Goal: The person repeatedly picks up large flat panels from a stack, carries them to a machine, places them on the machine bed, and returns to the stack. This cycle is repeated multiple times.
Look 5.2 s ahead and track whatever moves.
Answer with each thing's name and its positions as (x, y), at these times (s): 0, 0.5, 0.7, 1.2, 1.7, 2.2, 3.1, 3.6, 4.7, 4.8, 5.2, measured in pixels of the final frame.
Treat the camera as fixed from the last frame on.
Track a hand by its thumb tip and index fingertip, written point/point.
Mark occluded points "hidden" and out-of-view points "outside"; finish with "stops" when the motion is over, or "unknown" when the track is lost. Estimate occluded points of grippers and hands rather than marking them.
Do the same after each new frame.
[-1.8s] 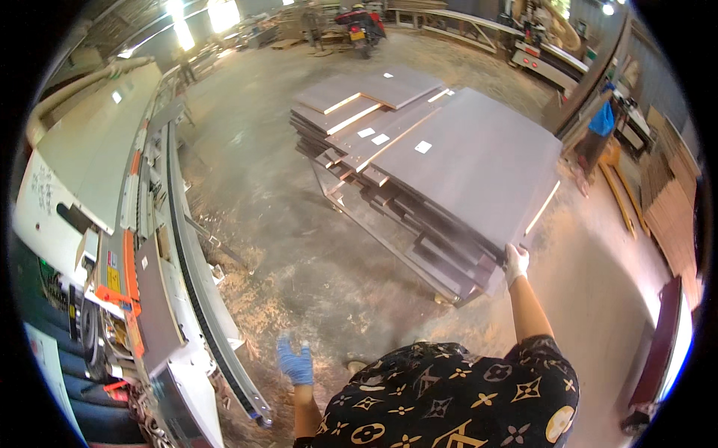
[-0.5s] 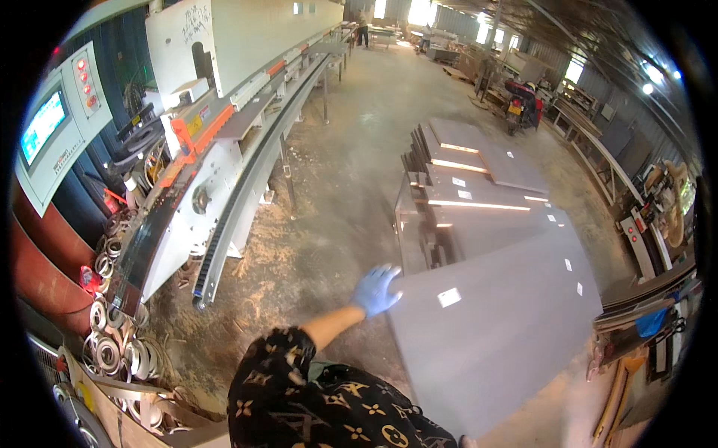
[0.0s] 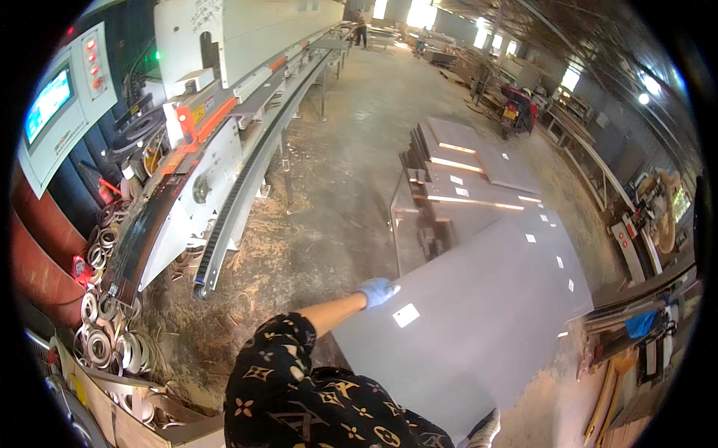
large grey panel: (454, 342) (288, 290) (230, 292) (178, 291) (155, 270) (186, 218) (198, 90) stops
long grey board: (564, 308) (564, 308) (564, 308) (564, 308) (564, 308) (564, 308) (534, 307) (499, 318) (149, 223) (141, 229) (131, 222)
left hand: (397, 289)/(389, 290) (215, 313)/(217, 314) (176, 332)/(180, 332) (137, 320)/(122, 315) (187, 350)/(194, 347) (186, 305)/(201, 313) (297, 328)/(299, 332) (366, 326)/(369, 322) (133, 335)/(124, 335) (131, 340)/(123, 341) (152, 306)/(135, 293)
right hand: (496, 407)/(487, 399) (416, 320)/(411, 320) (357, 298)/(356, 299) (274, 290)/(269, 294) (238, 277)/(239, 285) (247, 238)/(245, 241) (485, 341)/(480, 343) (484, 346)/(478, 339) (185, 251)/(186, 252) (174, 254)/(175, 254) (164, 241)/(171, 240)

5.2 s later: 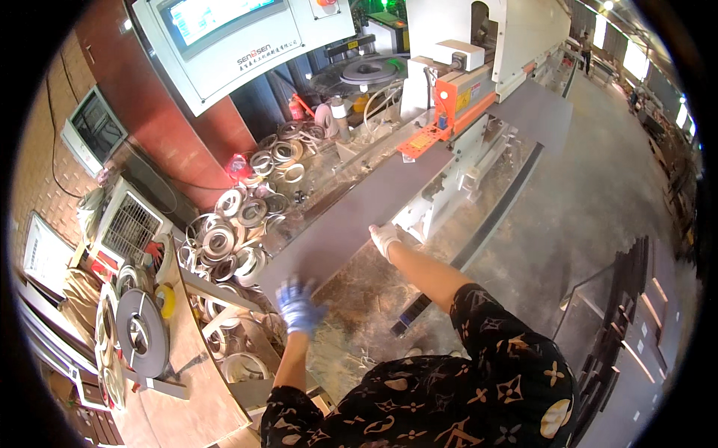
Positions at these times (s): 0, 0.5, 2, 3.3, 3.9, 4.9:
long grey board: (350, 218) (362, 207) (499, 174) (499, 174) hidden hidden
long grey board: (613, 423) (613, 423) (602, 435) (581, 417) (422, 278) (360, 211)
left hand: (323, 302)/(308, 279) (355, 253)/(356, 224) (502, 335)/(510, 315) (507, 360)/(508, 356) (281, 327)/(271, 321) (346, 250)/(352, 227)
right hand: (369, 228)/(376, 228) (433, 271)/(428, 268) (575, 438)/(571, 435) (573, 439)/(569, 427) (436, 285)/(427, 280) (478, 286)/(468, 286)

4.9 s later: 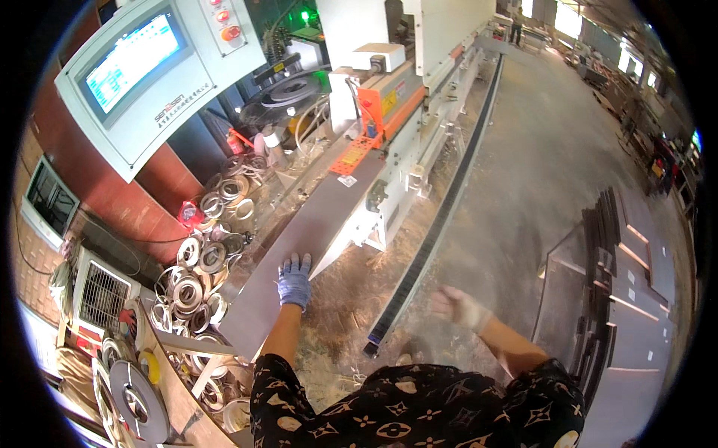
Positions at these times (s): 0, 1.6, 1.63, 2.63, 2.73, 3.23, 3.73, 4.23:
long grey board: (305, 241) (405, 184) (405, 184) hidden hidden hidden hidden hidden
narrow grey strip: (642, 316) (649, 320) (644, 323) (385, 302) (347, 297) (283, 257) (285, 240) (293, 236)
left hand: (305, 280)/(305, 256) (498, 305)/(499, 287) (513, 313)/(516, 296) (362, 334)/(358, 300) (332, 333)/(324, 299) (290, 282)/(278, 261) (292, 261)/(282, 246) (260, 321)/(232, 298)
right hand: (444, 289)/(434, 290) (618, 329)/(612, 322) (607, 335)/(601, 325) (399, 324)/(393, 312) (407, 328)/(404, 315) (447, 334)/(444, 330) (445, 335)/(443, 332) (441, 334)/(439, 331)

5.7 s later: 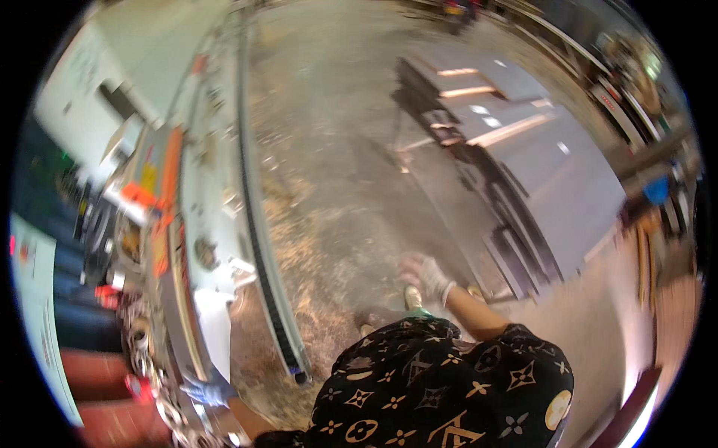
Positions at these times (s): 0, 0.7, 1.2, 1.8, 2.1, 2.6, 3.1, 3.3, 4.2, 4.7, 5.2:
narrow grey strip: (171, 274) (195, 215) hidden hidden hidden hidden hidden hidden hidden hidden hidden
medium grey board: (541, 162) (555, 150) (561, 151) (458, 202) (308, 291) (201, 363) (184, 347) (182, 344) (182, 289) (184, 223) (184, 223)
narrow grey strip with holes: (510, 119) (510, 119) (510, 119) (510, 119) (510, 119) (510, 119) (510, 119) (510, 119) (510, 119) (519, 122) (455, 169)
left hand: (209, 363)/(185, 372) (400, 223)/(385, 201) (515, 189)/(509, 173) (331, 281)/(330, 277) (263, 402)/(255, 403) (241, 431)/(228, 441) (223, 354)/(202, 341) (222, 354)/(200, 341) (206, 322)/(186, 305) (288, 257)/(268, 246) (335, 247)/(315, 233)
right hand: (407, 262)/(405, 258) (531, 182)/(548, 183) (529, 200)/(544, 194) (484, 209)/(469, 211) (339, 265)/(331, 273) (219, 328)/(219, 320) (209, 311)/(213, 301) (248, 312)/(251, 312) (411, 255)/(408, 259) (477, 143)/(470, 149) (456, 174)/(450, 170)

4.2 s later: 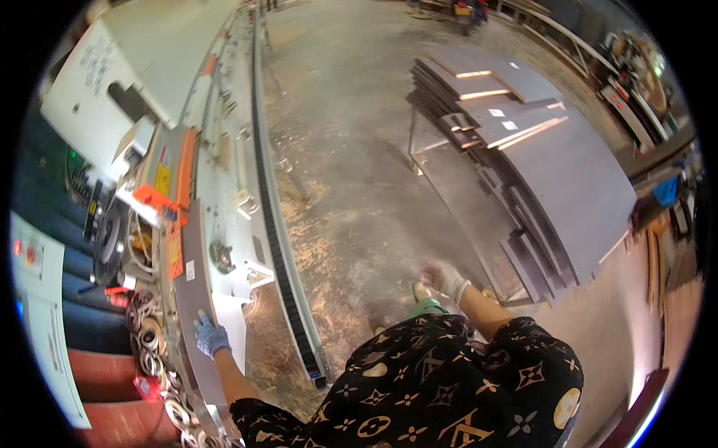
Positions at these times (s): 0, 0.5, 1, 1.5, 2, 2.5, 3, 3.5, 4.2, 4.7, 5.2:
medium grey board: (195, 297) (199, 231) (199, 231) (199, 231) hidden hidden hidden hidden hidden hidden hidden
narrow grey strip with holes: (525, 121) (531, 125) (473, 173) (331, 294) (197, 353) (187, 348) (185, 336) (182, 325) (183, 266) (199, 208) hidden
narrow grey strip with holes: (515, 110) (515, 110) (515, 110) (515, 110) (515, 110) (515, 110) (515, 110) (515, 110) (515, 110) (517, 110) (527, 134)
grey board with white label: hidden hidden hidden hidden hidden hidden hidden hidden (525, 123) (532, 113) (552, 142)
left hand: (220, 329)/(200, 312) (307, 264)/(286, 253) (356, 253)/(335, 239) (349, 321)/(316, 302) (237, 370)/(214, 361) (229, 394)/(210, 399) (225, 387)/(207, 394) (221, 376)/(204, 382) (201, 328)/(185, 335) (296, 281)/(272, 276) (367, 226)/(353, 211)
right hand: (429, 260)/(425, 264) (490, 146)/(484, 152) (473, 178)/(467, 174) (362, 297)/(351, 290) (381, 306)/(375, 303) (386, 305)/(383, 303) (370, 309)/(368, 307) (369, 309)/(366, 307) (423, 282)/(421, 281) (492, 151)/(484, 154) (538, 204)/(531, 202)

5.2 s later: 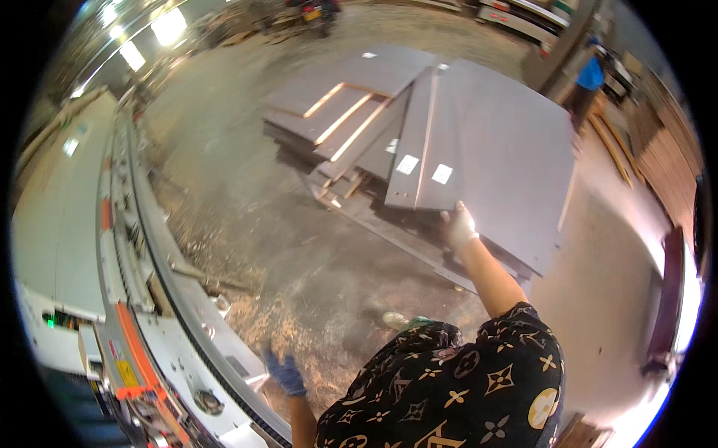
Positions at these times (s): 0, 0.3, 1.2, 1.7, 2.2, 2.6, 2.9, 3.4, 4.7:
narrow grey strip with holes: (415, 134) (471, 172) outside outside outside outside outside (180, 432) hidden
grey board with white label: (445, 140) (487, 187) (460, 299) (460, 299) (460, 299) (460, 299) (460, 299) (460, 299) outside
left hand: (291, 343)/(272, 334) (377, 272)/(378, 267) outside outside outside outside outside (264, 419)/(250, 419) outside
right hand: (465, 204)/(455, 205) (477, 259)/(468, 259) (282, 423)/(283, 423) outside outside outside outside/(238, 438) (475, 245)/(464, 251) (238, 445)/outside

